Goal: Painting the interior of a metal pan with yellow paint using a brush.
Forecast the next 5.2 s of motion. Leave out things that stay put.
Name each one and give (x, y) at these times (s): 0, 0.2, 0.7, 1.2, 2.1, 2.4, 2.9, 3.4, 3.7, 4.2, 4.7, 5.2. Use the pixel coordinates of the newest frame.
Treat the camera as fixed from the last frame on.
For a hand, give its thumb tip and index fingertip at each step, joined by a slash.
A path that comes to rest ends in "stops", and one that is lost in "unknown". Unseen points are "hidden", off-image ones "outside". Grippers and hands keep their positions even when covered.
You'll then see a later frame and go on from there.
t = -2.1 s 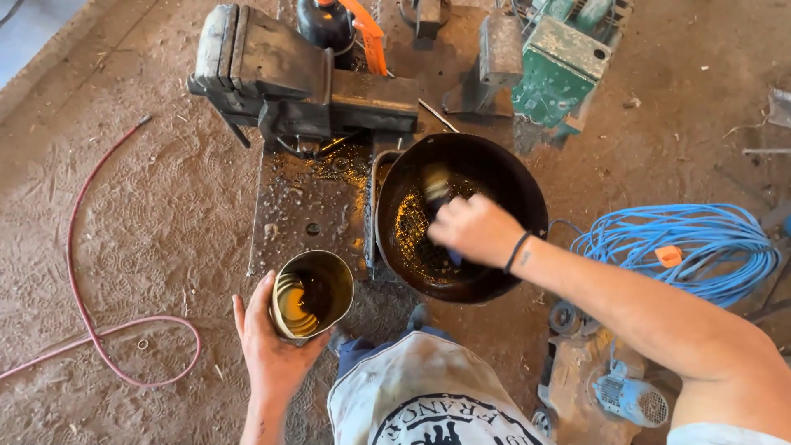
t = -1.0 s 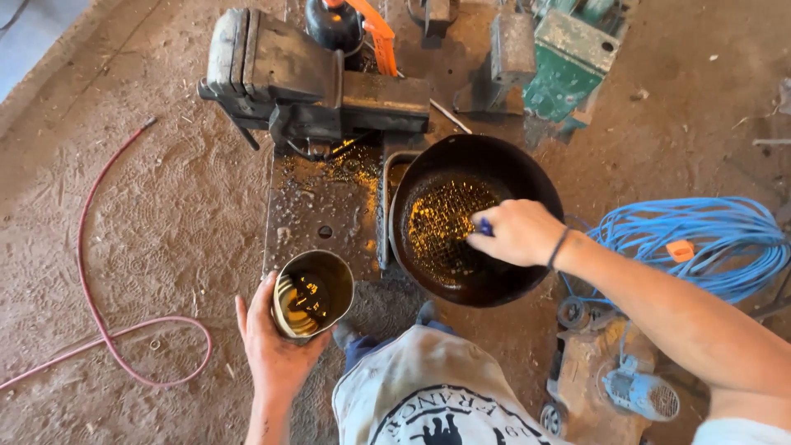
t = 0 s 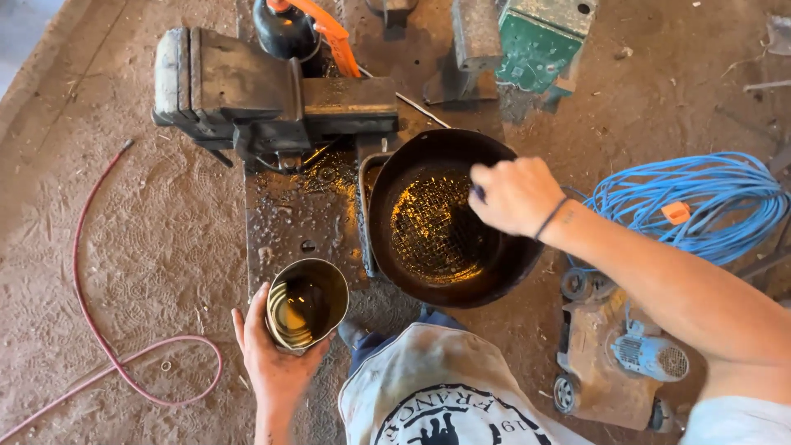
open yellowish tin can: (307, 305) (310, 307) (315, 308) (321, 312) (325, 316) (332, 310) (333, 308) (342, 324) (375, 318) (364, 311) (331, 319) (329, 326)
blue-handled paintbrush: (477, 204) (448, 225) (448, 234) (466, 191) (452, 245) (453, 250) (477, 236) (499, 250) (443, 336) (479, 286) (481, 193) (478, 209)
left hand: (328, 330)/(261, 292) (330, 332)/(263, 297) (336, 334)/(269, 300) (343, 339)/(277, 300) (347, 341)/(282, 306) (350, 339)/(288, 297) (352, 337)/(290, 296) (352, 349)/(312, 302) (375, 341)/(368, 305) (376, 339)/(347, 296) (340, 344)/(286, 308) (339, 353)/(283, 317)
right hand: (476, 187)/(491, 193) (429, 230)/(441, 239) (433, 236)/(447, 240) (453, 187)/(466, 189) (444, 253)/(449, 253) (449, 265)/(447, 257) (472, 243)/(486, 240) (504, 253)/(503, 251) (414, 338)/(425, 324) (477, 291)/(480, 281) (477, 193)/(482, 185) (476, 210)/(483, 204)

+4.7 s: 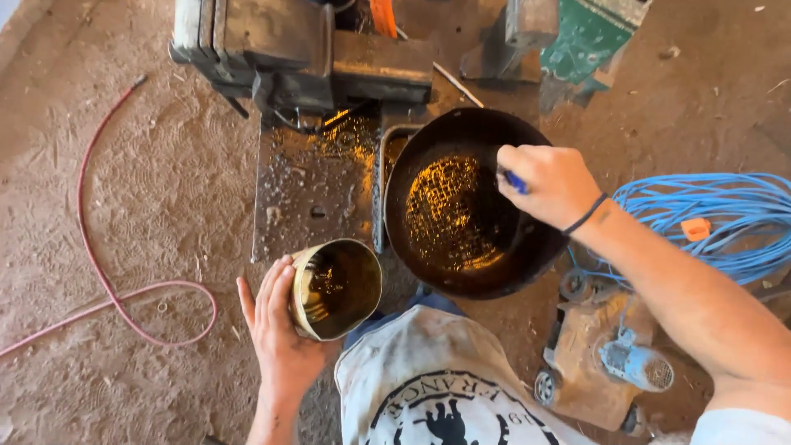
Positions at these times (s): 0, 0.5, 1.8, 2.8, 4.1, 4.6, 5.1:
open yellowish tin can: (335, 289) (332, 296) (323, 305) (322, 295) (340, 312) (348, 315) (327, 309)
blue-handled paintbrush: (509, 180) (503, 197) (497, 214) (490, 203) (453, 365) (406, 351) (507, 294)
left hand: (341, 316)/(290, 272) (338, 324)/(286, 280) (344, 332)/(279, 289) (344, 322)/(273, 280) (355, 335)/(328, 299) (349, 338)/(341, 312) (331, 331)/(288, 297)
right hand: (504, 179)/(512, 172) (500, 197)/(509, 193) (487, 227)/(507, 220) (503, 200)/(503, 185) (441, 375)/(452, 361) (372, 347)/(403, 345) (523, 315)/(520, 302)

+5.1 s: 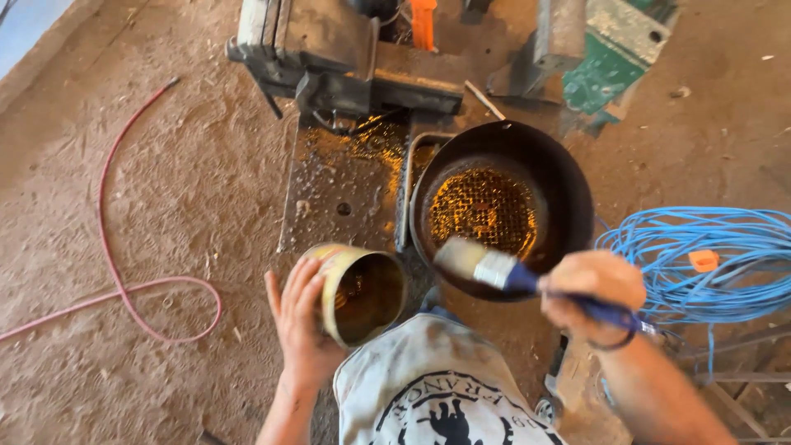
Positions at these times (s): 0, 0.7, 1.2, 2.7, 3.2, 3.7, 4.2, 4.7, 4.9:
open yellowish tin can: (356, 294) (338, 309) (340, 314) (334, 295) (365, 296) (375, 262) (438, 257) (449, 255) (443, 251)
blue-handled paintbrush: (534, 283) (506, 199) (511, 190) (548, 207) (530, 202) (541, 327) (506, 308) (522, 310) (521, 292)
left hand: (357, 316)/(321, 278) (360, 332)/(301, 294) (356, 335)/(301, 298) (348, 317)/(295, 278) (373, 325)/(331, 268) (371, 288)/(362, 245) (434, 288)/(436, 250) (441, 287)/(445, 253) (437, 287)/(439, 248)
right hand: (550, 301)/(545, 292) (509, 206)/(508, 207) (510, 196)/(511, 202) (533, 214)/(549, 224) (513, 198)/(515, 213) (558, 353)/(543, 337) (485, 317)/(496, 291) (498, 307)/(512, 298) (507, 304)/(508, 294)

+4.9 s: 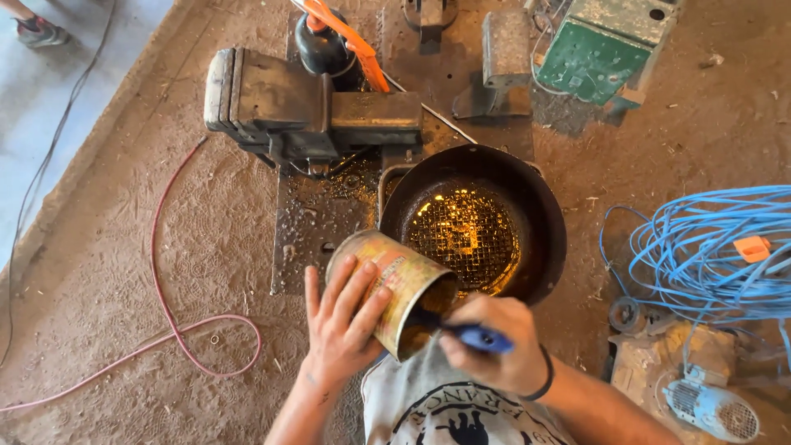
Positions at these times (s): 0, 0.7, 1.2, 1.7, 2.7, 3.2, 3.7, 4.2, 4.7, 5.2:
open yellowish tin can: (393, 292) (310, 307) (317, 315) (326, 321) (321, 309) (318, 322) (310, 314) (335, 310) (335, 294) (336, 261)
blue-handled paintbrush: (457, 330) (472, 207) (428, 234) (445, 230) (505, 241) (447, 260) (395, 372) (392, 362) (412, 338) (460, 210)
left hand: (394, 326)/(386, 291) (330, 327)/(272, 298) (335, 337)/(278, 303) (335, 349)/(284, 310) (337, 335)/(276, 296) (333, 343)/(283, 305) (312, 335)/(299, 313) (340, 339)/(325, 312) (339, 320)/(327, 289) (337, 293)/(310, 238)
right hand: (440, 345)/(449, 332) (474, 222)/(475, 235) (437, 254)/(452, 264) (449, 237)/(454, 246) (504, 254)/(513, 246) (455, 283)/(449, 274) (393, 403)/(408, 394) (350, 367)/(370, 358) (406, 353)/(409, 343) (456, 234)/(467, 239)

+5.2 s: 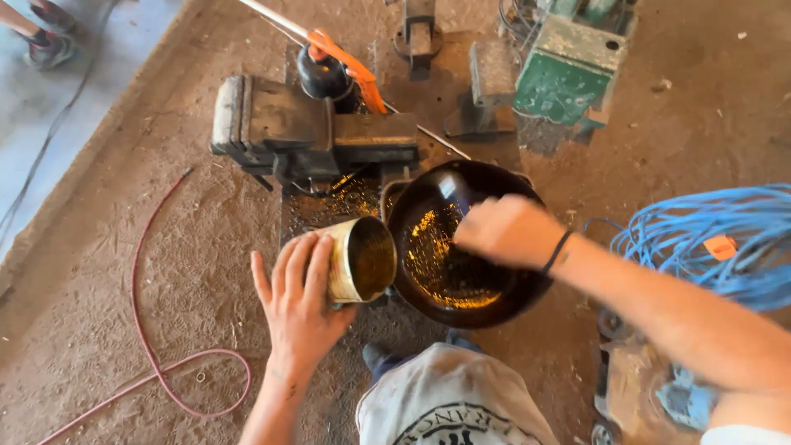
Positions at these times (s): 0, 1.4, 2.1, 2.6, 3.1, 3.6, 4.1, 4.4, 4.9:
open yellowish tin can: (351, 261) (329, 291) (333, 294) (327, 302) (319, 299) (331, 293) (335, 287) stops
blue-handled paintbrush: (463, 208) (453, 199) (459, 277) (482, 251) (484, 211) (481, 262) (482, 286) (437, 264) (436, 264)
left hand: (351, 294)/(328, 238) (339, 322)/(289, 279) (342, 325)/(294, 281) (338, 332)/(286, 289) (343, 330)/(282, 291) (351, 315)/(300, 282) (352, 305)/(303, 273) stops
right hand: (462, 230)/(472, 235) (447, 222)/(460, 234) (439, 293)/(471, 294) (474, 264)/(486, 264) (473, 206)/(499, 207) (481, 273)/(478, 273) (478, 299)/(477, 296) (424, 275)/(420, 274) (420, 270)/(422, 281)

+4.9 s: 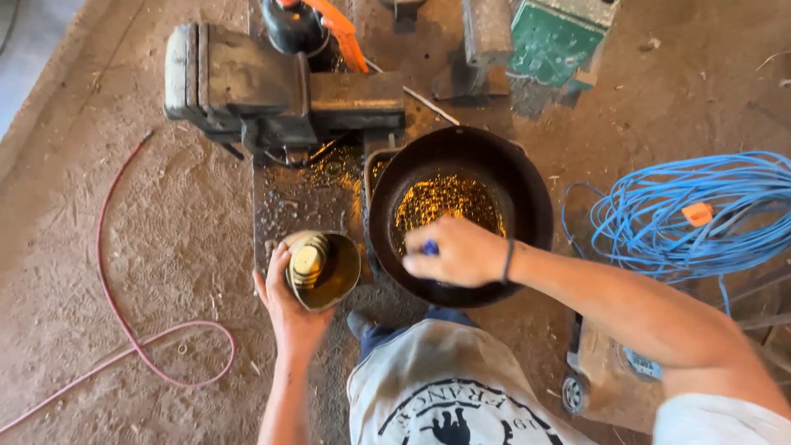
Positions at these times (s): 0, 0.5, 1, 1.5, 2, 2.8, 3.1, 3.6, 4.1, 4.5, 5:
open yellowish tin can: (321, 268) (316, 267) (291, 257) (278, 294) (320, 358) (331, 311) (302, 292) (284, 305) (284, 301) (344, 275) (446, 227)
blue-handled paintbrush: (425, 250) (439, 240) (429, 289) (446, 293) (439, 259) (457, 191) (456, 261) (476, 256) (345, 354) (426, 348) (574, 269)
left hand: (338, 293)/(286, 256) (334, 293)/(279, 254) (324, 285)/(257, 253) (320, 307)/(242, 296) (361, 361)/(290, 373) (367, 325)/(289, 321) (334, 316)/(259, 288) (289, 332)/(254, 279) (278, 326)/(272, 298) (327, 301)/(349, 272) (413, 240)/(476, 199)
right hand: (409, 257)/(410, 267) (443, 233)/(443, 242) (437, 311)/(439, 315) (449, 311)/(447, 311) (455, 277)/(454, 277) (450, 202)/(449, 188) (446, 266)/(463, 268) (471, 245)/(474, 266) (310, 362)/(323, 342) (409, 338)/(415, 338) (587, 270)/(594, 271)

